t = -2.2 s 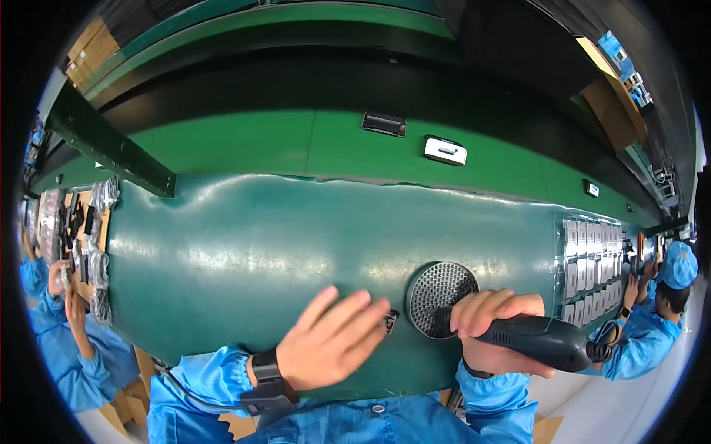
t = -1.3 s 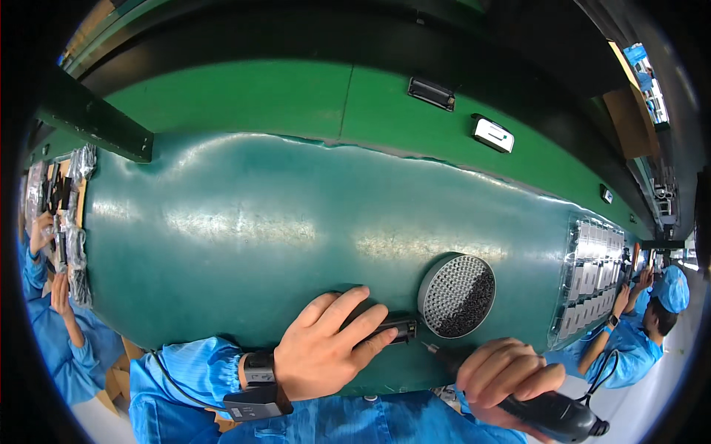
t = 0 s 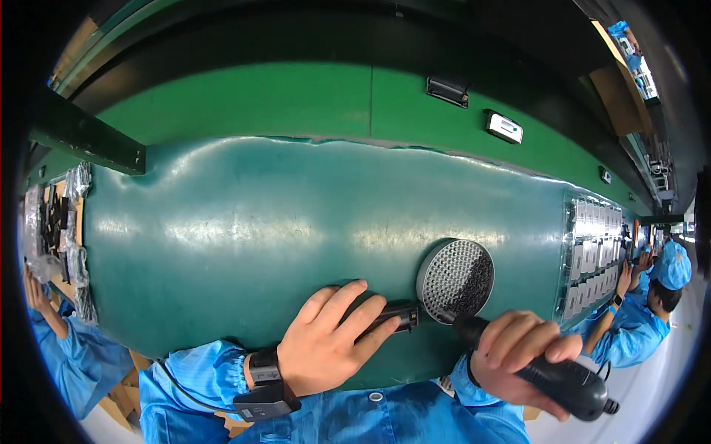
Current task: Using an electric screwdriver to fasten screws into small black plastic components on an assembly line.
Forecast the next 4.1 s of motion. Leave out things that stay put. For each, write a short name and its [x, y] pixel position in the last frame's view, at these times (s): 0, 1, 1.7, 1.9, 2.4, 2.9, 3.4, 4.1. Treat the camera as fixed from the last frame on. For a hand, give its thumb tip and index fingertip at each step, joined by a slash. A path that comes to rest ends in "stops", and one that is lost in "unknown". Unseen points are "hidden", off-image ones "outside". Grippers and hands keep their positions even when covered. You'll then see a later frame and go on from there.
black electric screwdriver: [538, 366] [503, 378] [490, 380] [496, 379] [530, 345] [529, 343] [531, 353] [455, 387]
left hand: [373, 338]/[394, 324] [373, 333]/[388, 307] [373, 341]/[389, 305] [372, 341]/[386, 304] [365, 348]/[374, 305] [363, 344]/[371, 313] [363, 341]/[374, 309] [370, 342]/[387, 313]
right hand: [559, 424]/[553, 352] [540, 441]/[520, 377] outside/[489, 372] [503, 442]/[491, 370] [563, 400]/[543, 324] [567, 398]/[546, 321] [573, 405]/[560, 341] outside/[469, 382]

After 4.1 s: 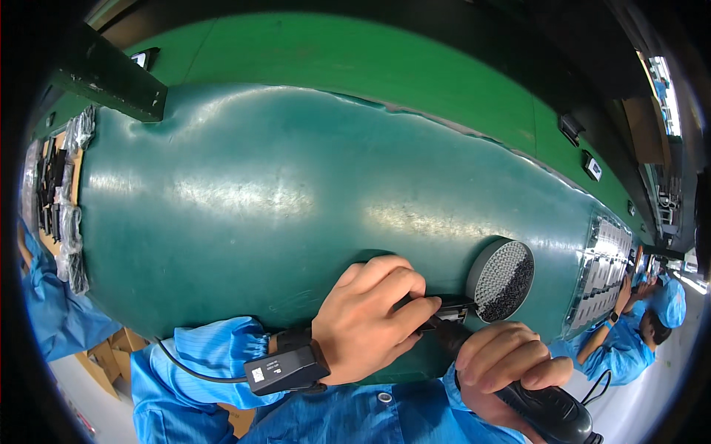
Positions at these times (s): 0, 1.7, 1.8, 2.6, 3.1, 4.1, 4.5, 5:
black electric screwdriver: [518, 388] [549, 369] [549, 368] [549, 378] [507, 410] [487, 411] [601, 337] [587, 233]
black plastic component: [431, 311] [432, 311] [432, 311] [433, 314] [434, 313] [438, 312] [434, 314] [450, 348]
left hand: [407, 334]/[435, 307] [425, 350]/[423, 337] [424, 347]/[422, 335] [425, 350]/[428, 339] [399, 337]/[434, 304] [405, 333]/[438, 303] [402, 329]/[428, 287] [388, 328]/[408, 315]
right hand: outside/[542, 384] [602, 391]/[581, 357] [603, 389]/[582, 355] [591, 409]/[573, 368] outside/[516, 415] [464, 431]/[471, 401] [625, 385]/[630, 319] [617, 224]/[604, 219]

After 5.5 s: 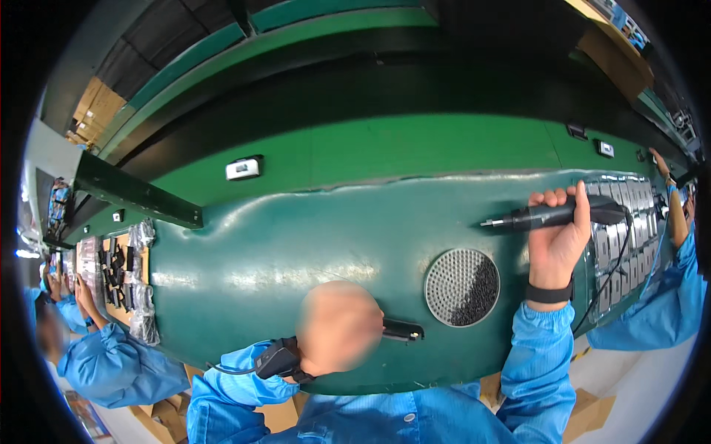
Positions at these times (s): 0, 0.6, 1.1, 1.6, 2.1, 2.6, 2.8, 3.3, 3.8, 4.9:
black electric screwdriver: [555, 214] [557, 221] [581, 244] [543, 315] [532, 307] [535, 316] [507, 360] [487, 355] [488, 351] [509, 330]
black plastic component: [393, 330] [332, 133] [360, 134] stops
black plastic component with white label: [244, 168] [244, 168] [276, 170] [396, 328] [400, 318] stops
left hand: [368, 330]/[374, 318] [315, 130]/[306, 116] [295, 183]/[283, 178] [396, 345]/[408, 325] [396, 338]/[405, 321] [393, 336]/[403, 320] [396, 337]/[406, 319] [398, 335]/[403, 322] [399, 333]/[407, 320] [394, 337]/[406, 320]
right hand: [585, 185]/[574, 191] [585, 196]/[573, 204] [626, 242]/[591, 218] [583, 369]/[539, 286] [577, 365]/[532, 282] [585, 378]/[547, 294] [545, 418]/[523, 343] [525, 431]/[486, 344] [515, 410]/[489, 338] [544, 403]/[516, 307]

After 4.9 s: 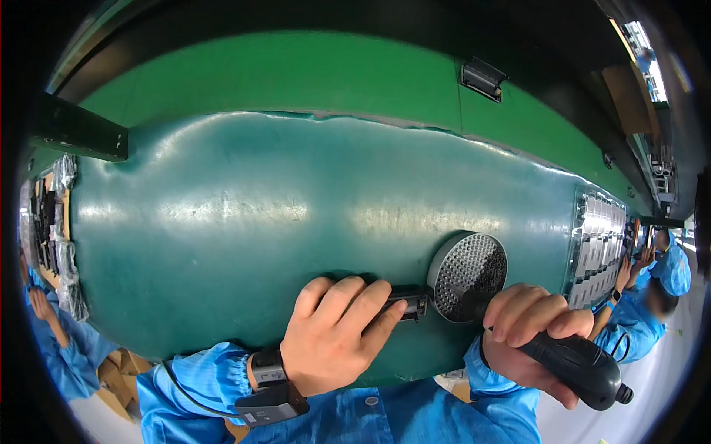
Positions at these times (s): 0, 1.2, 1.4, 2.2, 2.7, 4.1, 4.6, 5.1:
black electric screwdriver: [542, 346] [498, 379] [542, 364] [543, 338] [545, 335] [474, 387] [586, 349] [554, 327]
left hand: [379, 324]/[398, 307] [378, 326]/[394, 291] [381, 327]/[399, 294] [379, 328]/[396, 295] [381, 327]/[398, 293] [379, 314]/[385, 294] [374, 327]/[379, 281] [364, 331]/[379, 293]
right hand: [563, 416]/[561, 327] [494, 437]/[503, 363] [558, 425]/[561, 349] [569, 405]/[567, 317] [572, 399]/[566, 313] [449, 423]/[464, 380] [601, 402]/[610, 327] [591, 379]/[576, 303]

